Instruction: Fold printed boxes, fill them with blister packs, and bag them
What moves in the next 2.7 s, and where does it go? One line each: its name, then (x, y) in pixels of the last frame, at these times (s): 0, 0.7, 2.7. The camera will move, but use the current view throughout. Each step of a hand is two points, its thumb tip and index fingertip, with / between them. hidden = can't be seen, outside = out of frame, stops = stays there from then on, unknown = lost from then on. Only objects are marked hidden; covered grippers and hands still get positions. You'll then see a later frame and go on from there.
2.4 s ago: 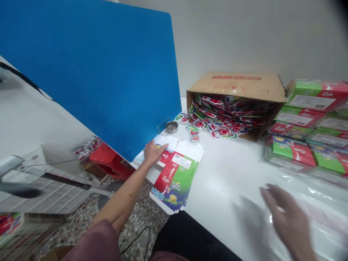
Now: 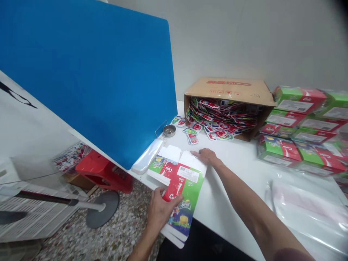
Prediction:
stack of flat printed box blanks: (177, 187) (173, 175) (176, 169)
left hand: (179, 195)/(164, 189) (177, 186)/(176, 195) (171, 147)/(162, 145)
right hand: (191, 152)/(198, 157) (246, 137)/(229, 136) (196, 160)/(204, 160)

